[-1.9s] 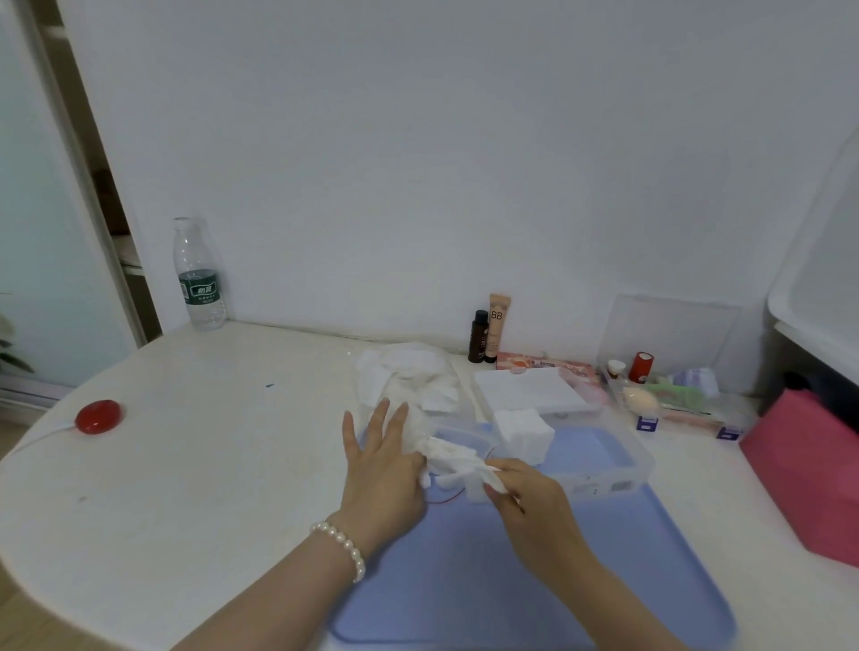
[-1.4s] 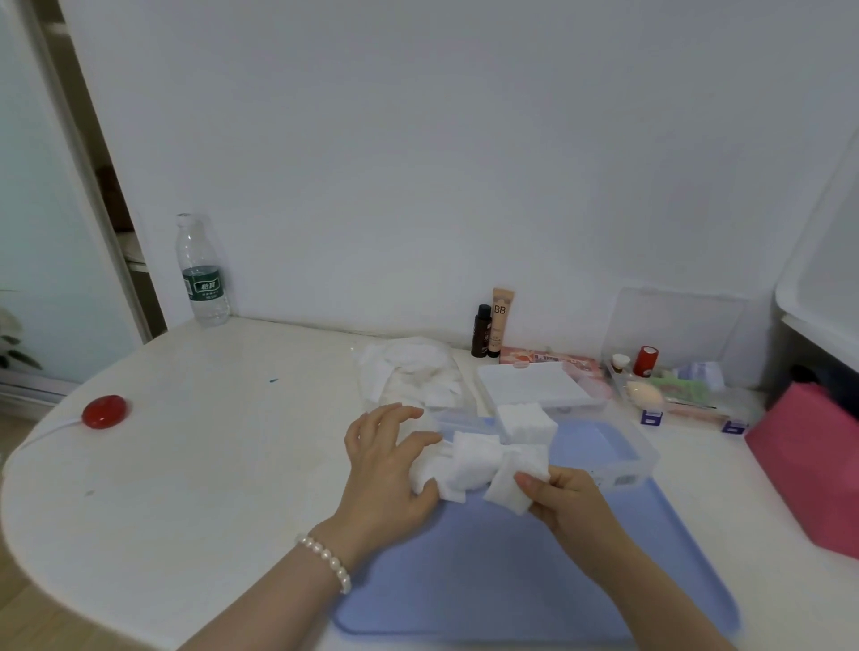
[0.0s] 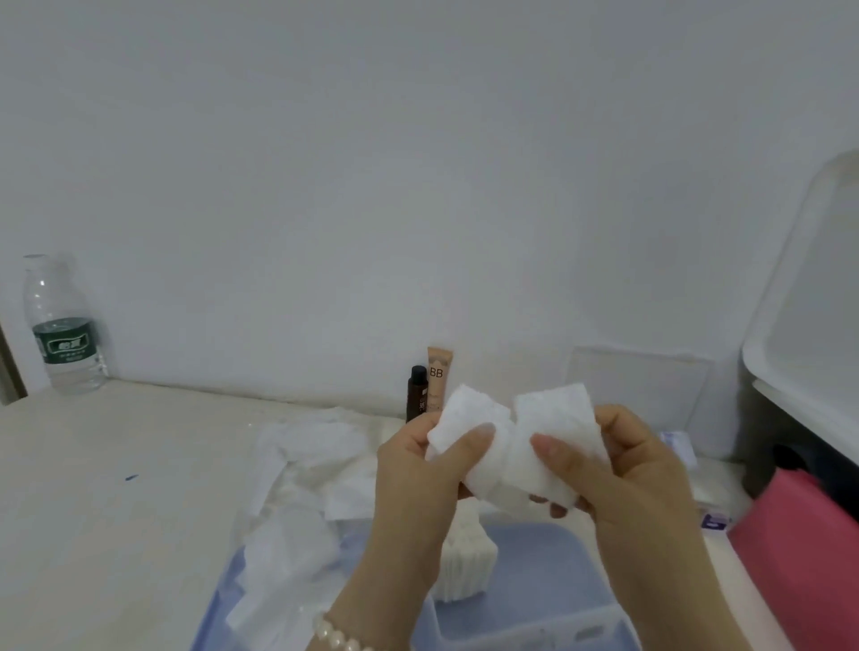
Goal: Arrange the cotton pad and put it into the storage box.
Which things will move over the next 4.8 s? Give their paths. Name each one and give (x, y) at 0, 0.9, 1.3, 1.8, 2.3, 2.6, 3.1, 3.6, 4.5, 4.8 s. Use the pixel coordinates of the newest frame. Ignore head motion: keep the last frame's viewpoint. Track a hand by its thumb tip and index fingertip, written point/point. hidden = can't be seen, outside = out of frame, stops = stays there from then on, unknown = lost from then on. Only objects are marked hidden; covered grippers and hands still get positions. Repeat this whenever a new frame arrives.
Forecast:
bunch of white cotton pads: (517, 443) (499, 436) (507, 436) (512, 429) (502, 447) (501, 451) (520, 464) (522, 462) (470, 435) (457, 428)
left hand: (491, 430)/(486, 425) (466, 402)/(512, 403) (473, 409)/(530, 410) (522, 418)/(547, 417) (468, 413)/(519, 427) (469, 411)/(518, 428) (491, 425)/(531, 439) (485, 420)/(535, 430) (454, 408)/(480, 405) (433, 405)/(446, 397)
right hand: (541, 448)/(549, 432) (498, 441)/(493, 432) (507, 436)/(501, 444) (513, 430)/(506, 441) (484, 450)/(496, 402) (489, 451)/(500, 445) (524, 442)/(529, 422) (516, 438)/(533, 432) (488, 470)/(504, 487) (513, 453)/(561, 462)

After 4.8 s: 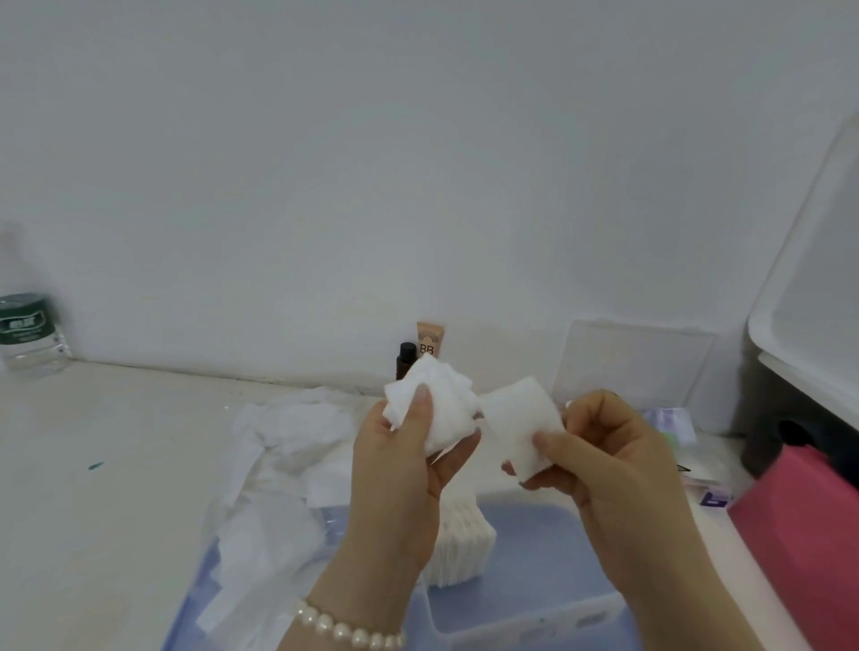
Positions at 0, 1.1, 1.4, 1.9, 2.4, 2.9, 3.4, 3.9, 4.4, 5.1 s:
bunch of white cotton pads: (450, 409) (492, 411) (492, 410) (502, 418) (495, 431) (488, 435) (504, 416) (508, 413) (501, 409) (510, 424)
left hand: (423, 384)/(437, 375) (488, 407)/(509, 390) (490, 407)/(507, 383) (500, 428)/(523, 389) (476, 405)/(530, 407) (468, 435)/(483, 421) (490, 414)/(505, 387) (482, 403)/(513, 391) (454, 396)/(484, 392) (479, 407)/(515, 395)
right hand: (513, 437)/(570, 447) (496, 427)/(506, 429) (507, 416)/(519, 396) (498, 433)/(526, 430) (499, 450)/(509, 444) (511, 429)/(533, 413) (516, 422)/(523, 407) (515, 410)/(543, 392) (532, 407)/(564, 385) (510, 416)/(523, 404)

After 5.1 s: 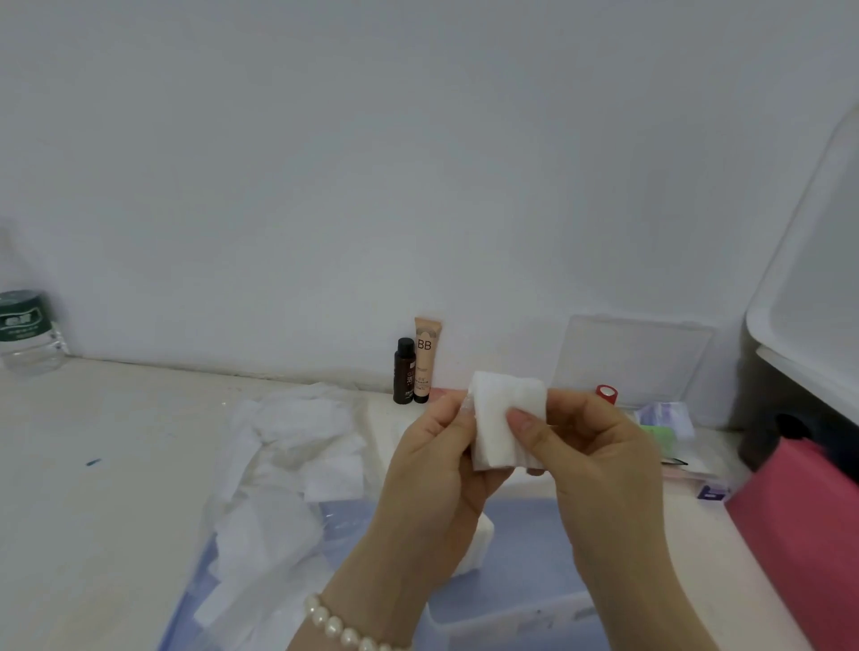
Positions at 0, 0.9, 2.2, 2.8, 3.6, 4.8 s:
bunch of white cotton pads: (507, 419) (509, 415) (520, 420) (523, 452) (522, 520) (494, 539)
left hand: (477, 402)/(512, 389) (519, 465)/(532, 392) (505, 403)/(531, 391) (524, 454)/(532, 413) (434, 511)/(441, 467) (363, 576)/(364, 563)
right hand: (507, 411)/(521, 399) (505, 412)/(528, 396) (519, 415)/(537, 400) (527, 432)/(515, 406) (515, 484)/(524, 461) (499, 449)/(511, 491)

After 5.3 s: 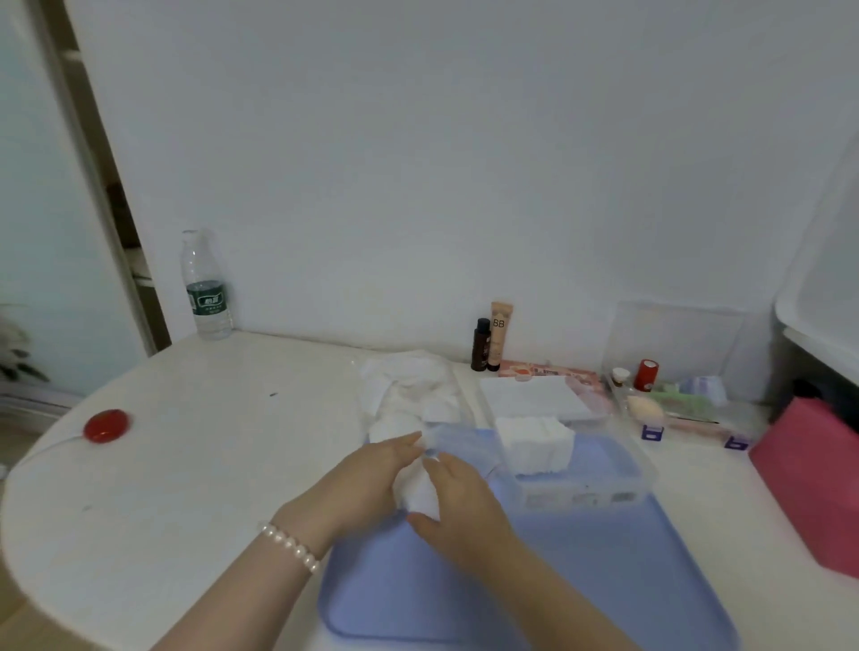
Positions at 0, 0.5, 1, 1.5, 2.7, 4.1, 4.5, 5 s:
bunch of white cotton pads: (417, 490) (417, 487) (520, 437) (545, 392) (547, 360) (550, 372) (559, 372) (566, 372)
left hand: (414, 473)/(436, 427) (400, 469)/(428, 447) (475, 393)/(475, 396) (549, 397)/(539, 386) (519, 346)/(529, 344) (528, 366)/(544, 365) (529, 368)/(536, 362) (522, 373)/(548, 364)
right hand: (414, 506)/(425, 458) (432, 486)/(413, 499) (499, 419)/(498, 405) (540, 369)/(545, 364) (547, 359)/(560, 381) (578, 343)/(581, 363) (566, 368)/(575, 348) (576, 351)/(579, 349)

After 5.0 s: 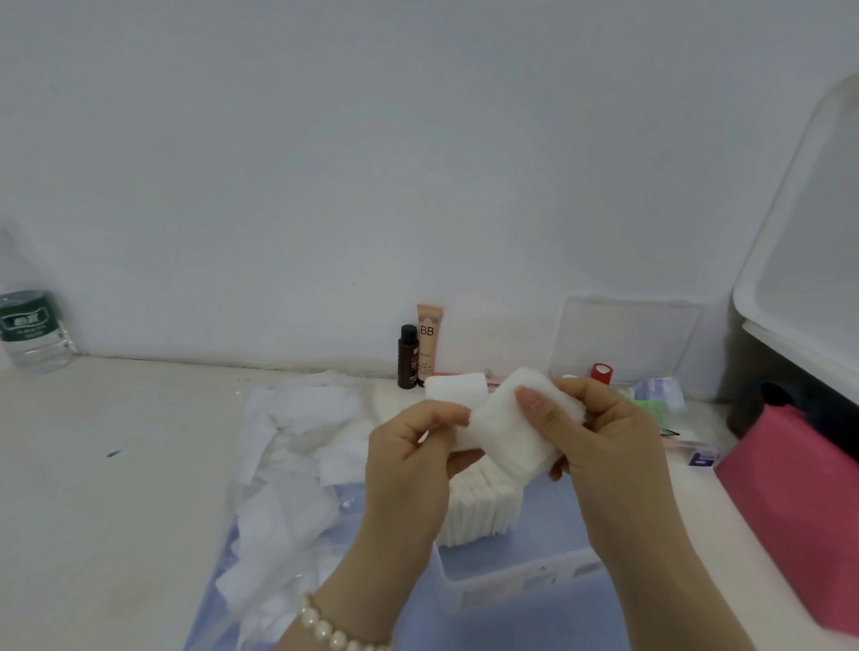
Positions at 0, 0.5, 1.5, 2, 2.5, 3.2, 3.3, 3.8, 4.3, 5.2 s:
bunch of white cotton pads: (507, 421) (512, 451) (517, 450) (549, 483) (537, 494) (525, 494) (525, 494) hidden hidden hidden
bunch of white cotton pads: hidden hidden hidden hidden hidden hidden hidden hidden (307, 546) outside
clear plastic bag of cotton pads: (299, 481) (299, 481) (299, 481) (299, 481) (299, 481) (299, 481) (299, 481) (301, 486) (296, 488) (300, 502)
left hand: (448, 420)/(481, 413) (531, 450)/(521, 446) (507, 459)/(493, 395) (550, 529)/(546, 436) (359, 501)/(384, 503) (316, 589)/(337, 602) (299, 578)/(337, 570) (235, 556)/(312, 476) (248, 577)/(301, 481) (284, 565)/(337, 529)
right hand: (520, 391)/(525, 388) (514, 421)/(499, 415) (585, 379)/(580, 400) (555, 451)/(570, 458) (548, 466)/(546, 470) (530, 445)/(523, 446) (520, 439)/(518, 462) (330, 558)/(328, 596) (305, 570)/(314, 537) (374, 643)/(385, 618)

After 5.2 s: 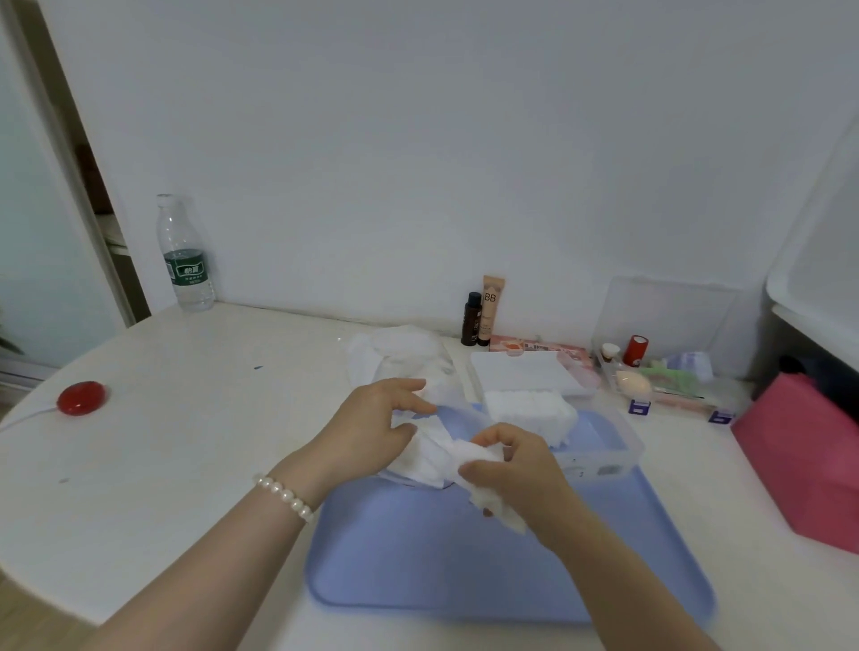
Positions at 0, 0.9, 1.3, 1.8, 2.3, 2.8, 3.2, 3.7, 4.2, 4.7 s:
bunch of white cotton pads: (486, 481) (545, 358) (571, 351) (567, 354) (574, 364) (603, 388) (603, 393) (599, 392) (564, 364) (586, 395)
left hand: (403, 422)/(436, 406) (531, 324)/(548, 326) (565, 329)/(572, 319) (556, 330)/(561, 321) (575, 344)/(576, 336) (612, 396)/(617, 364) (614, 400)/(621, 365) (593, 348)/(616, 355) (542, 325)/(563, 325) (594, 364)/(606, 373)
right hand: (462, 469)/(469, 455) (525, 358)/(529, 330) (589, 317)/(577, 324) (600, 324)/(586, 324) (681, 319)/(661, 326) (611, 324)/(609, 318) (601, 325)/(607, 326) (607, 318)/(613, 311) (592, 342)/(610, 343) (589, 355)/(586, 323)

